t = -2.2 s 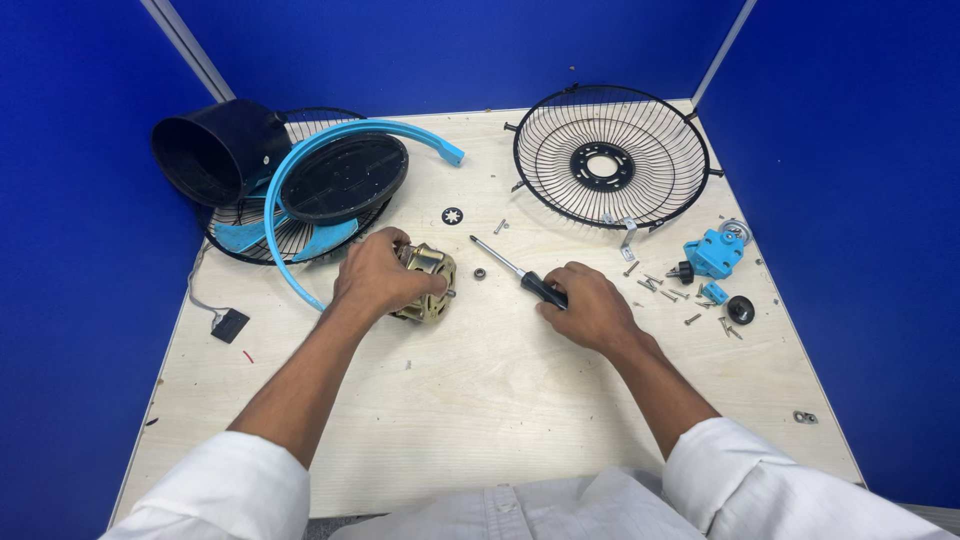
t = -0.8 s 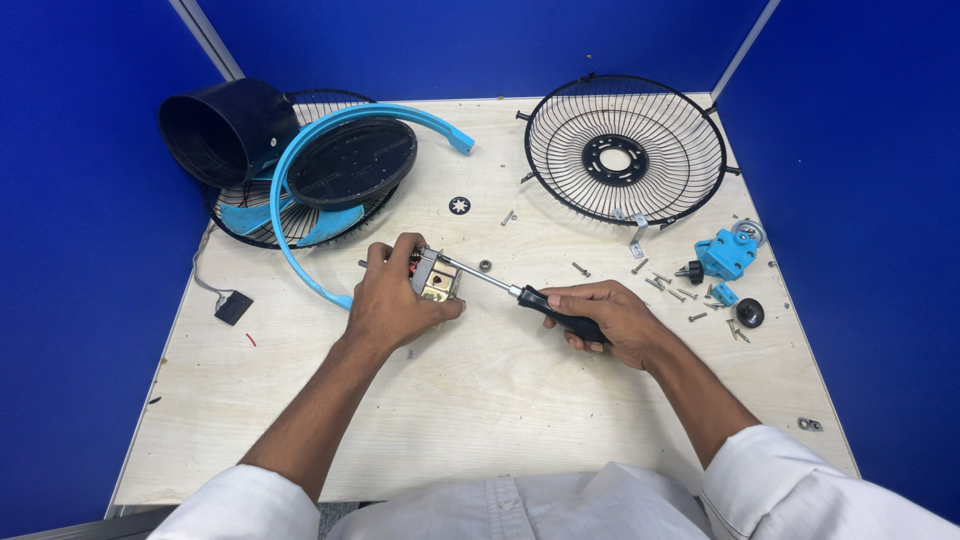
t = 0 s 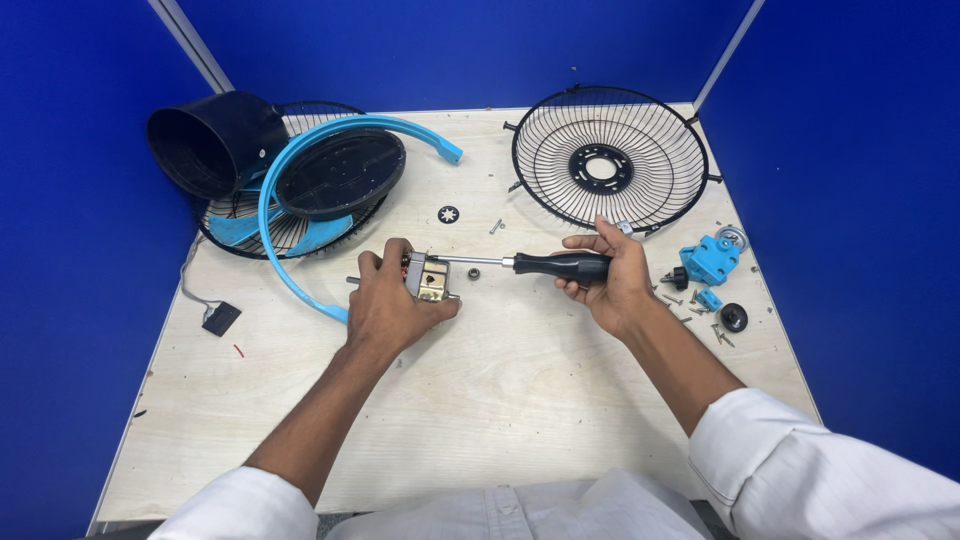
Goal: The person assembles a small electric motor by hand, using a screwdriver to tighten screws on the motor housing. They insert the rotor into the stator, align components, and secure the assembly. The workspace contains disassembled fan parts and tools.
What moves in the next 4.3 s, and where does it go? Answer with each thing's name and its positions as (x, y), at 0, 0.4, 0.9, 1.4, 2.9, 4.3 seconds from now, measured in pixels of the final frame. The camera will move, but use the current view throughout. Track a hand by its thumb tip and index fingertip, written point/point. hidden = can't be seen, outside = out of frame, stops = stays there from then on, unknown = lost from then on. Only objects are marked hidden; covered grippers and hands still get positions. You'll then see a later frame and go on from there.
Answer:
left hand: (456, 312)/(404, 254) (457, 302)/(398, 249) (412, 258)/(410, 258) (395, 249)/(398, 255) stops
right hand: (603, 218)/(569, 246) (552, 252)/(562, 253) (575, 243)/(577, 270) (587, 238)/(567, 258) (575, 224)/(567, 251) (597, 207)/(573, 234)

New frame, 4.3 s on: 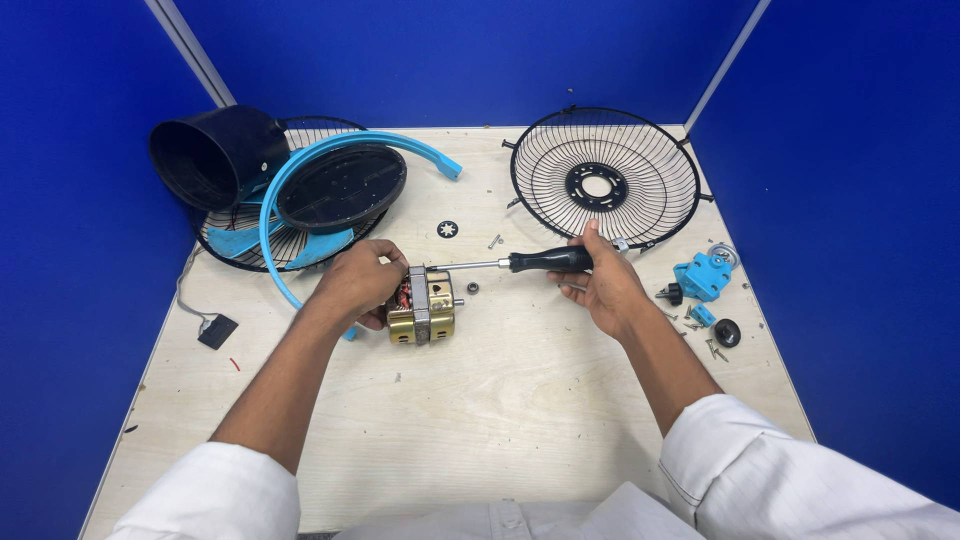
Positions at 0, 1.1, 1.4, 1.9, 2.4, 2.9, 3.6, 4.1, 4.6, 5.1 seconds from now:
left hand: (397, 268)/(403, 270) (407, 276)/(405, 271) (408, 271)/(412, 274) (404, 271)/(410, 274) (403, 270)/(410, 272) (415, 283)/(412, 269) (409, 283)/(409, 272) (414, 285)/(412, 274) stops
right hand: (595, 224)/(572, 250) (579, 234)/(579, 251) (589, 239)/(585, 246) (579, 236)/(584, 253) (596, 230)/(577, 273) (590, 231)/(577, 246) (588, 224)/(571, 257) (584, 237)/(565, 274) (569, 247)/(564, 257) (570, 250)/(572, 257)

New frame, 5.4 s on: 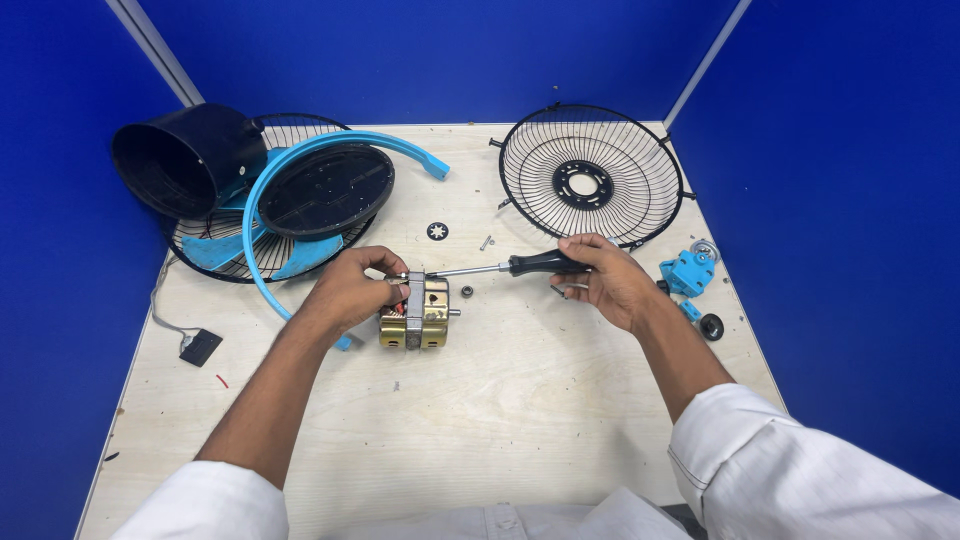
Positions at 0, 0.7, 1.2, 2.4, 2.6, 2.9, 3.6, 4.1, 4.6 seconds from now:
right hand: (567, 238)/(570, 248) (563, 264)/(561, 254) (569, 252)/(579, 265) (588, 234)/(567, 275) (567, 254)/(568, 265) (587, 245)/(561, 276) (571, 260)/(574, 276) (580, 252)/(568, 276) (588, 239)/(570, 261)

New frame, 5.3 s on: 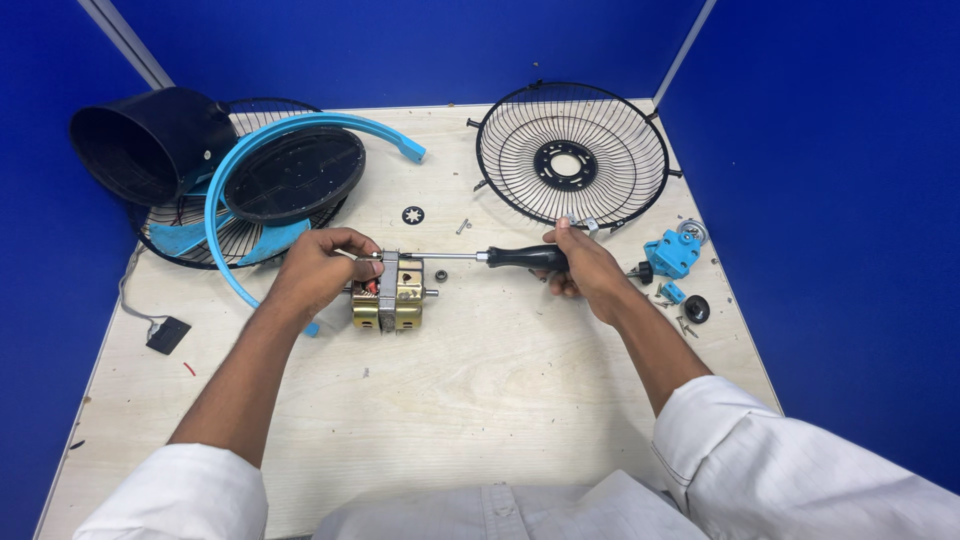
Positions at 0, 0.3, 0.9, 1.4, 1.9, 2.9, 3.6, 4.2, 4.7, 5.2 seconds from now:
right hand: (561, 224)/(543, 247) (547, 237)/(550, 220) (546, 256)/(547, 240) (552, 254)/(553, 238) (543, 242)/(544, 245) (555, 219)/(536, 245) (548, 238)/(547, 257) (545, 239)/(548, 243) (561, 217)/(542, 250) (567, 217)/(544, 240)

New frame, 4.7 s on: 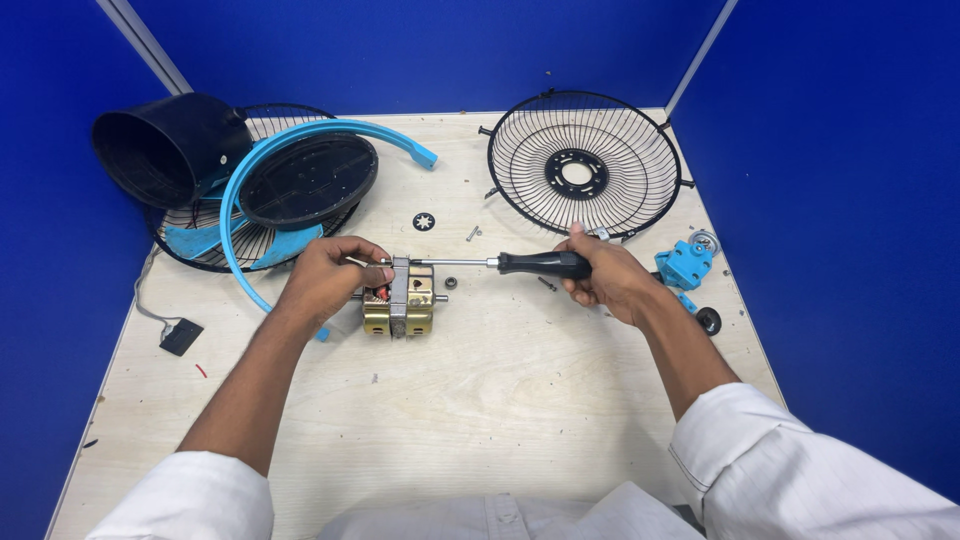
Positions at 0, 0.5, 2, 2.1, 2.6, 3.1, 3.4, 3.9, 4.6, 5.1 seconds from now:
left hand: (392, 279)/(389, 269) (392, 280)/(389, 268) (381, 259)/(386, 267) stops
right hand: (567, 223)/(547, 256) (573, 223)/(550, 246) (560, 241)/(560, 233) (562, 243)/(569, 228) (554, 235)/(551, 249) (562, 224)/(562, 240) (559, 237)/(559, 249) (549, 237)/(555, 241) (584, 223)/(555, 257) (563, 227)/(558, 235)

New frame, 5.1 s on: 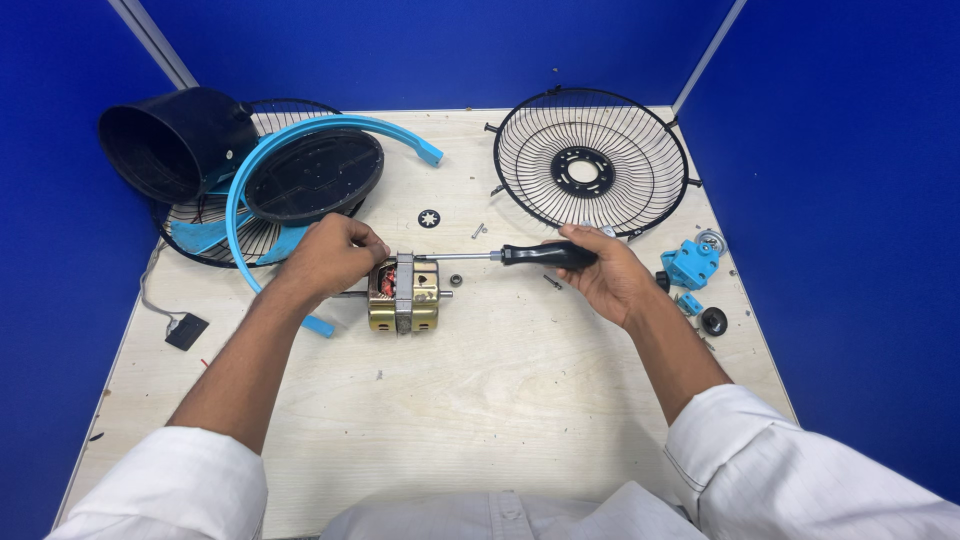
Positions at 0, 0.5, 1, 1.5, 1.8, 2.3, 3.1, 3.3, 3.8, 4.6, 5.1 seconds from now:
brass and steel electric motor: (403, 294) (404, 295) (403, 295) (404, 296) (415, 294) (415, 294) (415, 294) (415, 294) (415, 294) (405, 302) (420, 244)
black-handled screwdriver: (506, 255) (506, 252) (505, 256) (504, 254) (505, 258) (522, 265) (545, 260) (558, 258) (568, 256) (531, 244) (528, 259)
small metal nut: hidden hidden hidden hidden (387, 255) (411, 242) (486, 228) (492, 221) hidden hidden (509, 234)
left hand: (383, 256)/(383, 260) (383, 255)/(383, 261) (383, 254)/(382, 258) (387, 253)/(389, 262) (381, 257)/(383, 261) (407, 240)/(410, 244) (473, 227)/(484, 231) (476, 219)/(486, 220) (485, 233)/(496, 225) (442, 290)/(407, 275) (434, 273)/(394, 213)
right hand: (568, 226)/(562, 234) (563, 243)/(567, 225) (564, 239)/(563, 250) (561, 227)/(563, 242) (567, 259)/(566, 240) (586, 261)/(586, 249) (608, 256)/(611, 248) (619, 254)/(622, 248) (629, 256)/(628, 249) (591, 252)/(592, 255) (594, 265)/(581, 259)

